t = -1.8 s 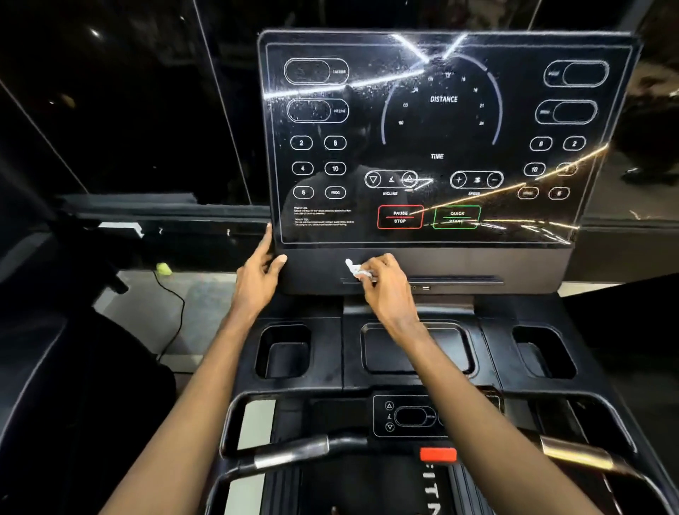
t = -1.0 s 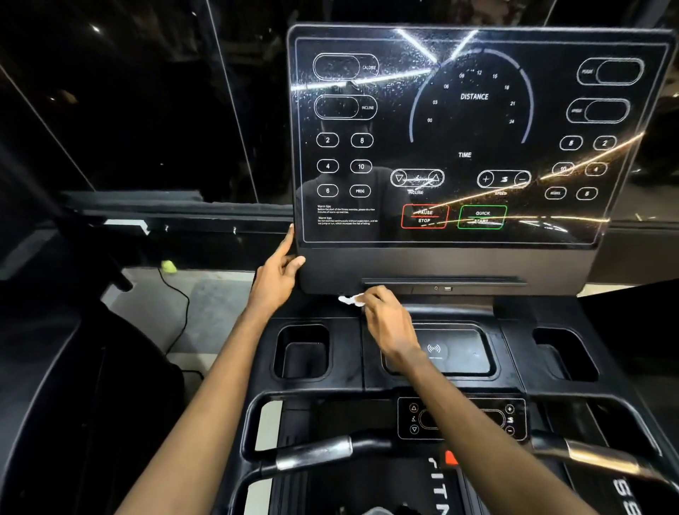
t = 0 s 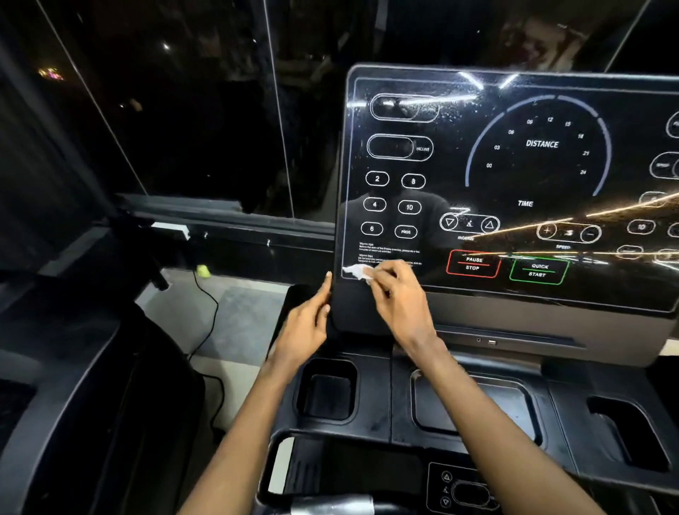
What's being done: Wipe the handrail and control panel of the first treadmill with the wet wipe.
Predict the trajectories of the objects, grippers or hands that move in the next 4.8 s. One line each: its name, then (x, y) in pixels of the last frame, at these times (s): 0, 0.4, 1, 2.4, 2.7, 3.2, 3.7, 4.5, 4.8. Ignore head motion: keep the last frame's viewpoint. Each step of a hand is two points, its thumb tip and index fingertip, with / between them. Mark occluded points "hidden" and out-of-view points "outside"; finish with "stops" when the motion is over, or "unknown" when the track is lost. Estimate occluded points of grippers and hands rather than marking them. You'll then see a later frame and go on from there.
crumpled white wet wipe: (359, 272) (354, 256) (342, 242) (394, 243) (362, 193) (369, 112) (350, 130) (354, 71) (378, 108)
left hand: (326, 309)/(330, 273) (336, 305)/(328, 275) (337, 296)/(322, 256) (344, 269)/(329, 227) (346, 259)/(330, 213) (350, 217)/(330, 169) (353, 213)/(333, 160) (354, 213)/(333, 157) (353, 212)/(332, 155)
right hand: (375, 280)/(368, 271) (364, 276)/(360, 251) (360, 250)/(349, 240) (408, 257)/(401, 241) (383, 195)/(377, 182) (381, 119)/(379, 111) (370, 143)/(362, 127) (376, 98)/(369, 66) (407, 134)/(391, 104)

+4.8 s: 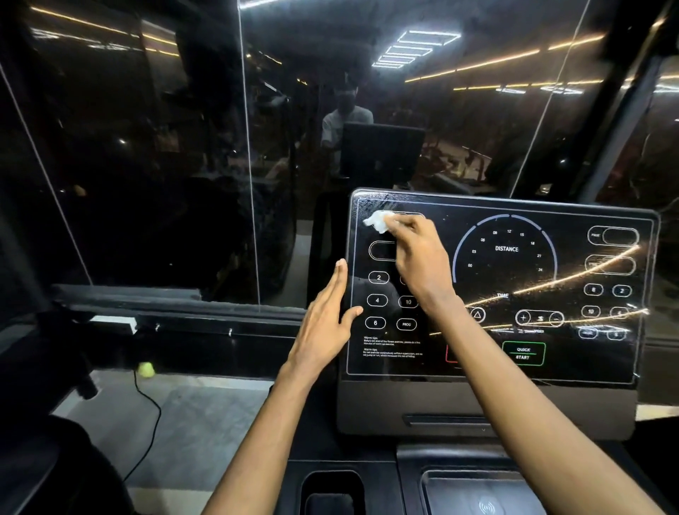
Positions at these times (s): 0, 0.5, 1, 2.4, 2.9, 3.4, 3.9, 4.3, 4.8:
crumpled white wet wipe: (378, 221) (403, 292) (395, 356) (435, 359) (435, 281) (421, 234) (433, 200) (447, 213) (460, 293)
left hand: (359, 308)/(340, 258) (361, 317)/(347, 275) (356, 328)/(341, 289) (373, 379)/(336, 339) (380, 307)/(345, 246) (389, 234)/(369, 179) (387, 234)/(375, 178) (401, 242)/(404, 181) (414, 245)/(409, 184)
right hand: (403, 241)/(388, 219) (419, 318)/(408, 297) (409, 368)/(403, 357) (449, 374)/(443, 363) (450, 286)/(446, 276) (433, 258)/(432, 233) (451, 213)/(446, 202) (463, 224)/(460, 222) (467, 303)/(466, 298)

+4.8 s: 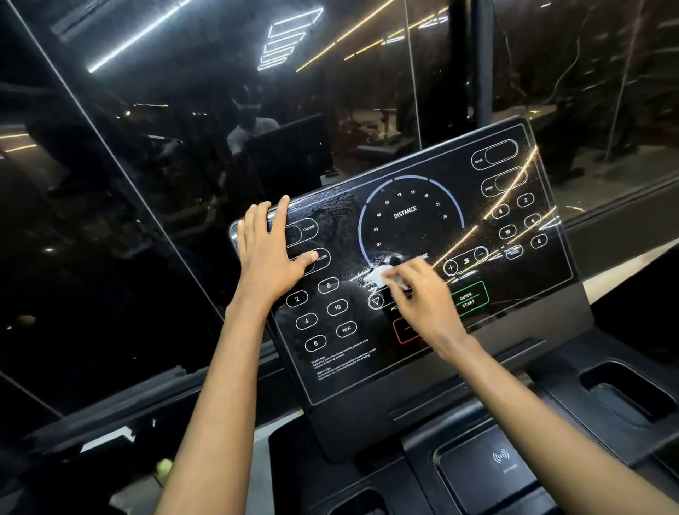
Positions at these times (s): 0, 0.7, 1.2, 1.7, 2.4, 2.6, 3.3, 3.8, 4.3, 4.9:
crumpled white wet wipe: (379, 276) (423, 343) (394, 288) (362, 218) (375, 180) (397, 167) (426, 277) (445, 344) (428, 281) (393, 197)
left hand: (315, 251)/(281, 195) (317, 249)/(279, 195) (319, 249)/(279, 196) (320, 250)/(280, 196) (334, 228)/(300, 182) (341, 226)/(313, 178) (347, 231)/(332, 179) (362, 219)/(334, 179) (362, 217)/(334, 177) (360, 217)/(336, 174)
right hand: (390, 282)/(387, 278) (427, 352)/(426, 351) (407, 290)/(406, 292) (370, 227)/(366, 225) (386, 189)/(379, 185) (408, 174)/(401, 170) (437, 292)/(431, 284) (453, 348)/(448, 345) (443, 284)/(439, 282) (402, 208)/(398, 202)

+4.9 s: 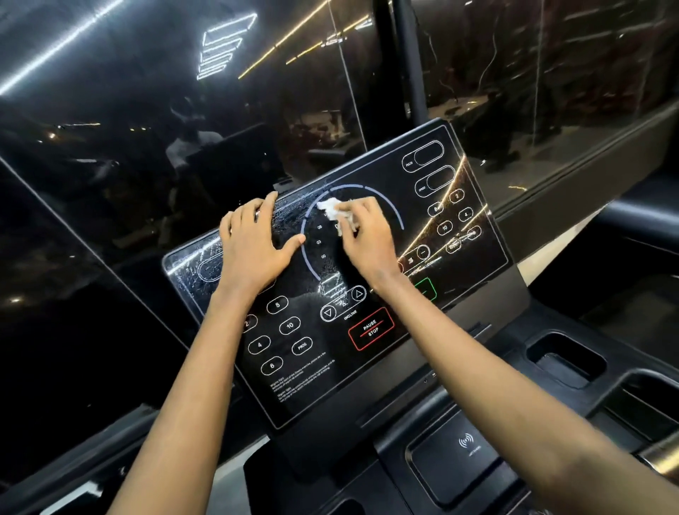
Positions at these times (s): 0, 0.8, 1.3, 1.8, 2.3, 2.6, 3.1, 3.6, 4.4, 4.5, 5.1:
crumpled white wet wipe: (330, 208) (347, 226) (410, 322) (435, 304) (383, 241) (372, 193) (353, 166) (412, 241) (468, 292) (468, 270) (413, 182)
left hand: (300, 232)/(269, 191) (311, 230)/(284, 185) (331, 223)/(296, 181) (332, 221)/(296, 181) (331, 222)/(297, 181) (331, 221)/(297, 179) (333, 220)/(304, 168) (354, 209)/(328, 160) (361, 207)/(332, 163) stops
right hand: (340, 218)/(336, 213) (365, 238)/(362, 236) (416, 328)/(414, 325) (439, 309)/(438, 307) (392, 265)/(391, 235) (367, 215)/(378, 187) (355, 188)/(365, 158) (401, 271)/(421, 240) (450, 307)/(478, 286) (447, 292)/(475, 269) (404, 207)/(425, 180)

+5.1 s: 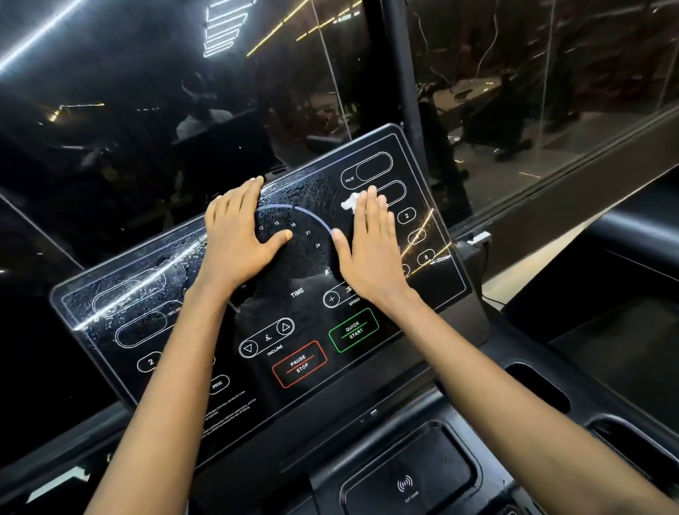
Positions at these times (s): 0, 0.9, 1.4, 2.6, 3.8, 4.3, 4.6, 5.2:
crumpled white wet wipe: (351, 202) (327, 155) (359, 201) (439, 309) (361, 139) (415, 212) (424, 260) (441, 324)
left hand: (288, 230)/(257, 177) (301, 218)/(280, 164) (313, 211)/(295, 157) (332, 208)/(301, 156) (335, 207)/(315, 147) (347, 203)/(331, 143) (348, 201)/(331, 143) (357, 317)/(353, 294)
right hand: (339, 231)/(368, 198) (331, 178)/(351, 145) (357, 228)/(375, 192) (421, 333)/(454, 306) (353, 167)/(376, 133) (406, 239)/(430, 209) (415, 285)/(437, 253) (450, 331)/(444, 308)

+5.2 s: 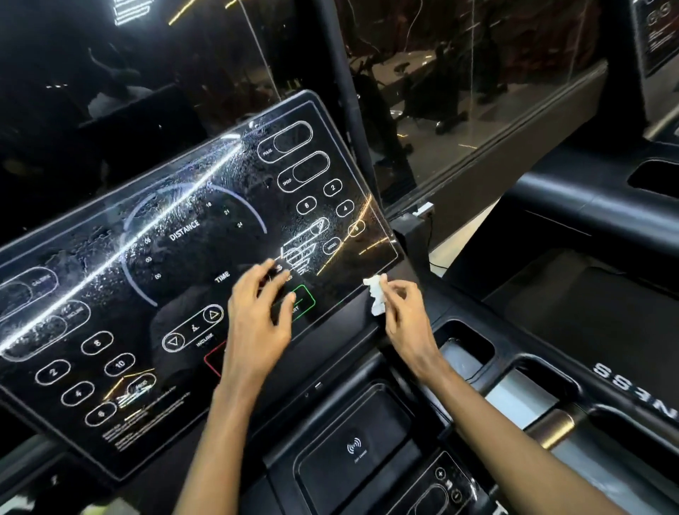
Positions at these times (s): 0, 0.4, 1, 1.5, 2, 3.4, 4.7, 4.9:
crumpled white wet wipe: (376, 293) (340, 340) (349, 333) (255, 418) (351, 368) (342, 432) (400, 408) (432, 402)
left hand: (289, 296)/(283, 273) (307, 408)/(305, 385) (274, 430)/(280, 399) (234, 466)/(235, 445) (231, 467)/(232, 450) (265, 501)/(222, 463) outside/(358, 511) outside/(359, 513)
right hand: (384, 299)/(377, 278) (350, 335)/(343, 331) (364, 326)/(356, 326) (271, 410)/(264, 412) (370, 372)/(359, 365) (347, 439)/(352, 427) (418, 401)/(412, 403) (445, 404)/(439, 402)

